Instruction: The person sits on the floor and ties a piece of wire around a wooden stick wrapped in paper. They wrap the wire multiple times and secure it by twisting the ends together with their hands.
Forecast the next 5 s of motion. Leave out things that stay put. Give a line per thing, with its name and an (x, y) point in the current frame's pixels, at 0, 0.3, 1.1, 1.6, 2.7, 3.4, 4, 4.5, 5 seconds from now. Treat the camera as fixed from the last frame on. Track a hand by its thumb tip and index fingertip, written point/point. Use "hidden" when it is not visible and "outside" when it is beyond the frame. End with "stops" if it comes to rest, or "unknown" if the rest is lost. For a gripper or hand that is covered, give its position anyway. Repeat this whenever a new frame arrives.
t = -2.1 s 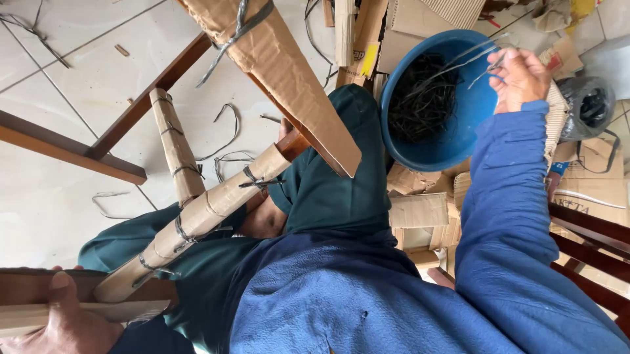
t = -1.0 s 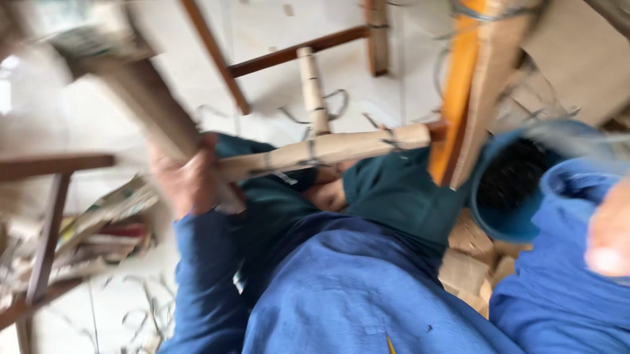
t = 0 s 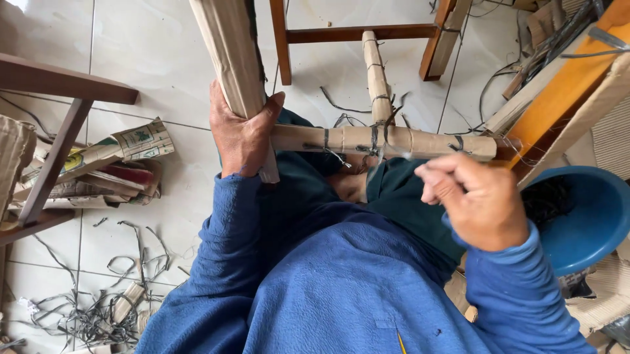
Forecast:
dark grey tying strip: (399, 152) (403, 95) (315, 54) (282, 92) (259, 108) (251, 109) (238, 97) (248, 103) (241, 106)
left hand: (279, 96)/(247, 83) (273, 98)/(230, 66) (270, 96)/(262, 84) (265, 100)/(267, 81) (249, 105)/(253, 97) (246, 109)/(257, 103) (241, 92)/(220, 79) (226, 101)/(209, 79) (235, 110)/(228, 95)
right hand: (429, 171)/(420, 169) (443, 114)/(427, 111) (338, 50)/(330, 44) (259, 56)/(267, 65) (258, 123)/(262, 124) (264, 109)/(258, 93) (252, 120)/(252, 115) (250, 114)/(250, 112) (256, 119)/(255, 118)

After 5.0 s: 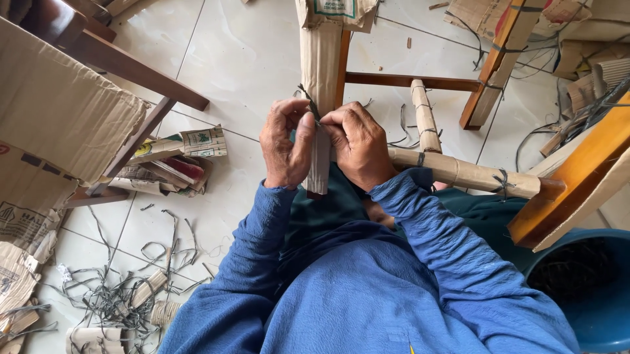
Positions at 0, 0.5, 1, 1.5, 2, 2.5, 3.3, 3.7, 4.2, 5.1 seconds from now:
dark grey tying strip: (315, 111) (328, 111) (339, 98) (373, 79) (388, 61) (356, 114) (340, 108) (302, 95) (337, 130) (328, 130)
left hand: (310, 113)/(306, 101) (320, 110)/(301, 93) (331, 110)/(330, 104) (314, 108)/(309, 96) (296, 99)/(284, 89) (294, 91)/(298, 81) (310, 88)/(312, 92) (281, 87)/(289, 91) (327, 118)/(329, 109) (331, 123)/(342, 114)
right hand: (324, 123)/(323, 122) (338, 116)/(336, 109) (348, 112)/(343, 94) (397, 61)/(394, 65) (381, 62)/(381, 64) (328, 88)/(323, 92) (326, 97)/(329, 99) (337, 89)/(343, 104) (344, 135)/(347, 143) (342, 121)/(338, 106)

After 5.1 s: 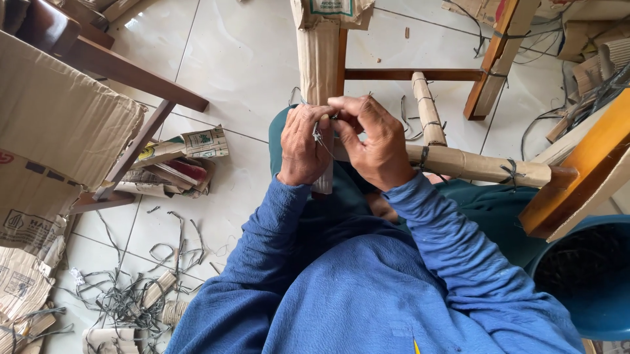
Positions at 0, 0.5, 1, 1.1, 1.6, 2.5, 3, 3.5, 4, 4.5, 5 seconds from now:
dark grey tying strip: (323, 125) (317, 120) (324, 115) (325, 115) (336, 111) (324, 113) (320, 110) (318, 113) (305, 117) (312, 117) (319, 119)
left hand: (326, 118)/(337, 108) (320, 108)/(334, 103) (327, 114)/(326, 107) (328, 115)/(330, 110) (328, 118)/(335, 109) (324, 112)/(318, 104) (328, 115)/(323, 108) (293, 113)/(296, 110) (295, 104)/(297, 119) (278, 99)/(285, 125) (292, 103)/(303, 128)
right hand: (337, 116)/(332, 101) (331, 114)/(328, 112) (334, 116)/(337, 115) (336, 116)/(338, 115) (336, 111)/(339, 110) (334, 116)/(330, 111) (329, 100)/(335, 111) (340, 110)/(346, 119) (309, 117)/(314, 133) (329, 122)/(334, 133) (327, 131)/(331, 139)

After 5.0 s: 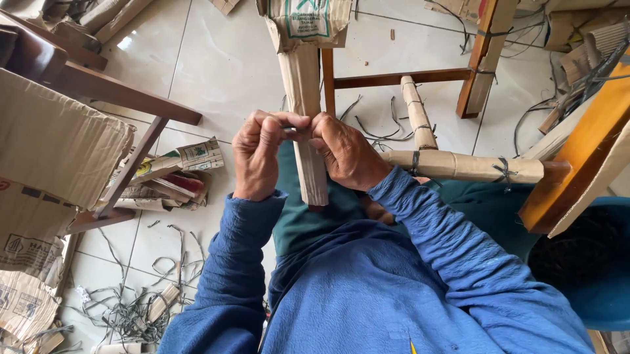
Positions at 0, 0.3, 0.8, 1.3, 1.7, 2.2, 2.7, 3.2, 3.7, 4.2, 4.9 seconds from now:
dark grey tying strip: (300, 129) (301, 134) (317, 129) (319, 128) (319, 131) (320, 134) (314, 133) (317, 136) (320, 140) (321, 139) (315, 132)
left hand: (272, 116)/(285, 139) (289, 116)/(299, 130) (312, 130)/(307, 132) (316, 135)/(319, 133) (315, 137)/(322, 138) (315, 139)/(319, 141) (310, 141)/(321, 144) (308, 140)/(323, 144) (318, 142)/(318, 147) (315, 139)/(318, 143) (310, 137)/(312, 140)
right hand: (310, 140)/(316, 148) (316, 141)/(320, 149) (329, 134)/(330, 142) (324, 137)/(322, 123) (321, 124)/(316, 124) (321, 116)/(320, 124) (318, 126)/(321, 134) (318, 130)/(322, 137) (321, 133)/(323, 136) stops

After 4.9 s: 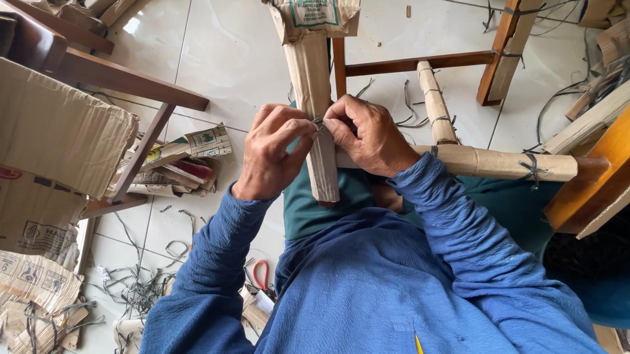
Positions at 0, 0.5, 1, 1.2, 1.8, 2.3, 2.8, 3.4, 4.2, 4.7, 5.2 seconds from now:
dark grey tying strip: (319, 123) (317, 119) (307, 120) (311, 120) (313, 119) (334, 118) (326, 111) (332, 109) (349, 108) (327, 108) (328, 119)
left hand: (313, 128)/(315, 132) (307, 121)/(305, 123) (305, 121)/(304, 124) (304, 120)/(302, 122) (302, 117)/(303, 116) (327, 117)/(333, 118) (314, 112)/(311, 107) (323, 116)/(311, 104) (347, 115)/(349, 118) (314, 88)/(315, 80) (318, 131)/(326, 110)
right hand: (329, 119)/(328, 123) (331, 115)/(329, 116) (316, 114)/(313, 113) (321, 116)/(320, 116) (326, 108)/(326, 111) (343, 100)/(338, 107) (320, 118)/(322, 110) (337, 110)/(337, 113) (342, 109)/(337, 107) (337, 104)/(333, 108) (332, 105)/(330, 107)

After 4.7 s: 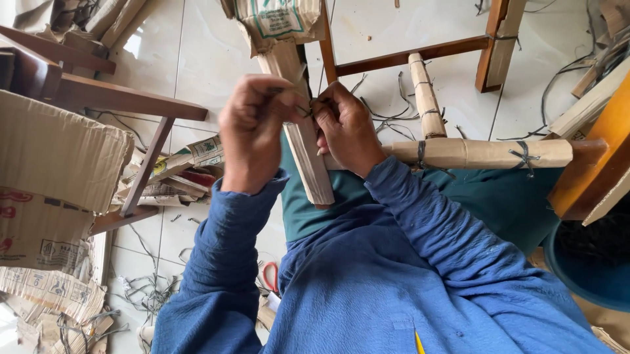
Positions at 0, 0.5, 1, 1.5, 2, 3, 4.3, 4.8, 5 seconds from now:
dark grey tying strip: (306, 110) (311, 121) (313, 107) (317, 104) (317, 104) (315, 114) (315, 112) (311, 113) (310, 116)
left hand: (288, 92)/(287, 85) (301, 133)/(305, 113) (310, 114)/(306, 110) (305, 112)/(311, 110) (316, 119)/(313, 115) (307, 115)/(309, 115) (307, 115)/(312, 110) (301, 114)/(304, 112) (300, 114)/(302, 112)
right hand: (319, 105)/(315, 109) (315, 106)/(313, 109) (321, 103)/(318, 104) (320, 110)/(317, 110) (323, 105)/(322, 97) (318, 103)/(324, 122) (319, 116)/(319, 112) (319, 119)/(318, 116) (320, 121)/(316, 119)

